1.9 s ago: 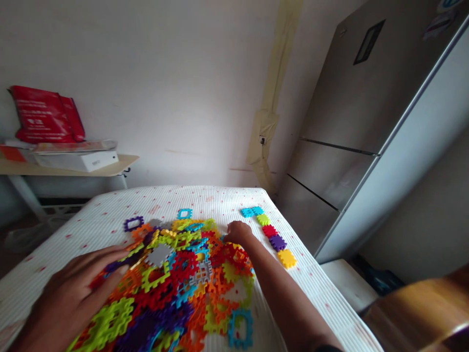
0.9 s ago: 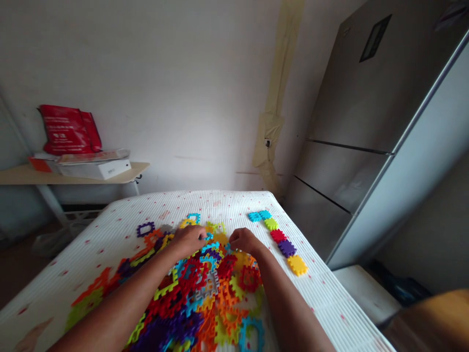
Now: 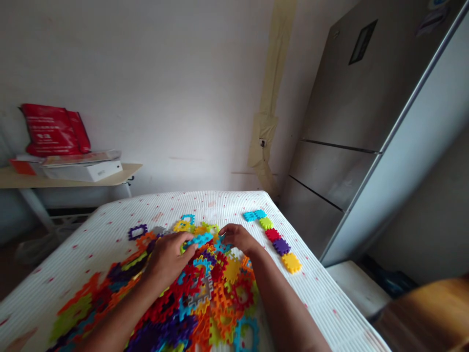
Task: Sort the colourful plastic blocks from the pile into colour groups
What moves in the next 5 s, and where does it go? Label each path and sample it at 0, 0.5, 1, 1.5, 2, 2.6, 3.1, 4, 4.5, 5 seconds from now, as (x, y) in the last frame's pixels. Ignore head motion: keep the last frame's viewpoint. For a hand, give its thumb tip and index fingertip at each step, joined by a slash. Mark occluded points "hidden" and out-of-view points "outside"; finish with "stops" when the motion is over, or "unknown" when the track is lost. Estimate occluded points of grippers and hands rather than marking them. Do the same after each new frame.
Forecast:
small solid blue block: (222, 244) (218, 245) (220, 244) (243, 234) (241, 232) (238, 231) hidden hidden hidden hidden
light blue square frame block: (199, 241) (178, 253) (171, 261) (171, 261) (171, 261) (170, 263) (163, 258) (161, 255) (157, 251) (158, 250)
left hand: (194, 243)/(194, 242) (174, 249)/(173, 246) (169, 256)/(166, 256) (168, 257)/(166, 256) (169, 258)/(166, 257) (172, 261)/(170, 252) (159, 255)/(156, 249) (158, 257)/(157, 246) (156, 257)/(156, 253) (159, 258)/(163, 255)
right hand: (222, 243)/(220, 236) (220, 244)/(218, 236) (226, 241)/(219, 234) (252, 230)/(250, 224) (237, 234)/(247, 230) (235, 237)/(243, 230) (252, 216)/(256, 211) (244, 215)/(247, 210) (170, 260)/(178, 240) (172, 258)/(176, 229)

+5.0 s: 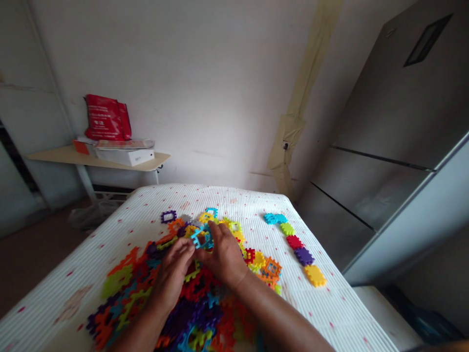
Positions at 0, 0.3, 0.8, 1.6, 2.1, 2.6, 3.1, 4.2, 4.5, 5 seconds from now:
light blue square frame block: (202, 238) (261, 204) (256, 213) (258, 216) stops
light blue square frame block: (214, 240) (215, 240) (217, 238) (217, 238) (217, 238) (210, 237) (204, 256) (257, 216) stops
left hand: (195, 244)/(196, 242) (206, 257)/(214, 245) (212, 264)/(220, 251) (212, 263)/(219, 250) (214, 266)/(221, 252) (193, 243)/(201, 246) (198, 246)/(198, 253) (205, 252)/(206, 251) (205, 251)/(207, 251) (219, 267)/(231, 249)
right hand: (203, 247)/(209, 220) (260, 211)/(265, 201) (254, 219)/(258, 215) (260, 219)/(258, 219) (224, 226)/(225, 230) (219, 239)/(214, 238) (213, 268)/(206, 249) (258, 220)/(261, 217) (259, 220)/(260, 218) (249, 223)/(249, 219)

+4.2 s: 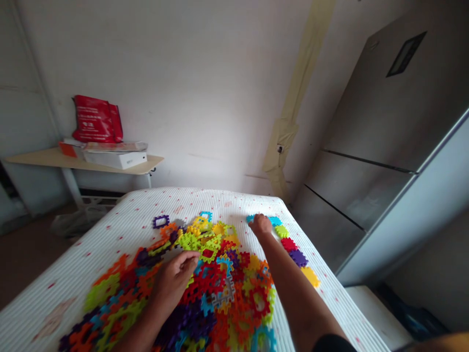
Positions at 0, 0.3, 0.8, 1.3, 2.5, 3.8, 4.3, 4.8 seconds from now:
light blue square frame block: (224, 264) (224, 264) (224, 264) (225, 269) (221, 263) (255, 218) (253, 219) hidden
left hand: (198, 257)/(199, 257) (198, 257)/(200, 257) (213, 273)/(225, 254) (213, 272)/(228, 260) (213, 263)/(217, 263) unknown
right hand: (253, 223)/(255, 220) (253, 223)/(255, 221) (244, 227)/(243, 223) (249, 237)/(247, 232) (247, 239)/(244, 237) (254, 223)/(258, 221) (254, 223)/(256, 221) (235, 214)/(234, 211)

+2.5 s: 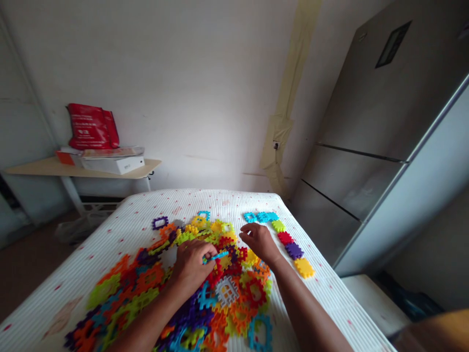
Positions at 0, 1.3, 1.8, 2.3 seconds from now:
light blue square frame block: (217, 257) (251, 214) (250, 215) hidden
right hand: (242, 234)/(240, 233) (250, 219)/(254, 217) (251, 220)/(253, 217) (232, 211)/(231, 209)

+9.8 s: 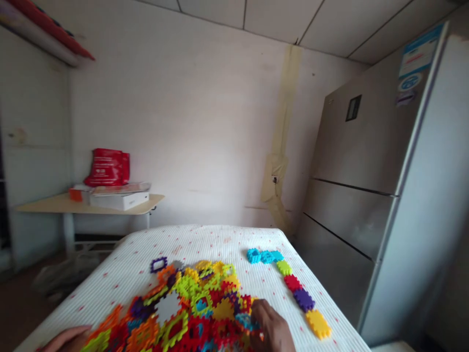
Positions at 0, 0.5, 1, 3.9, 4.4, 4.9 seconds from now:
right hand: (254, 330)/(248, 325) outside/(234, 331) (231, 351)/(237, 336) (266, 259)/(269, 255) (260, 267)/(262, 259) (265, 334)/(261, 320)

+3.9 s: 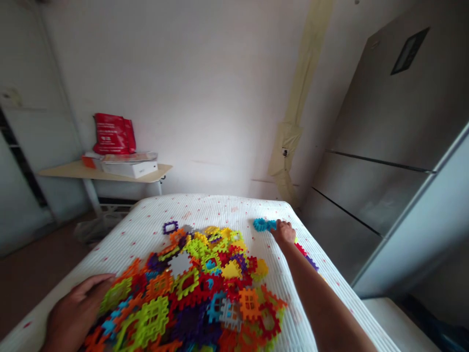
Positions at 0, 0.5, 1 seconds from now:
right hand: (273, 229)/(276, 226) (268, 237)/(269, 229) (270, 293)/(267, 281)

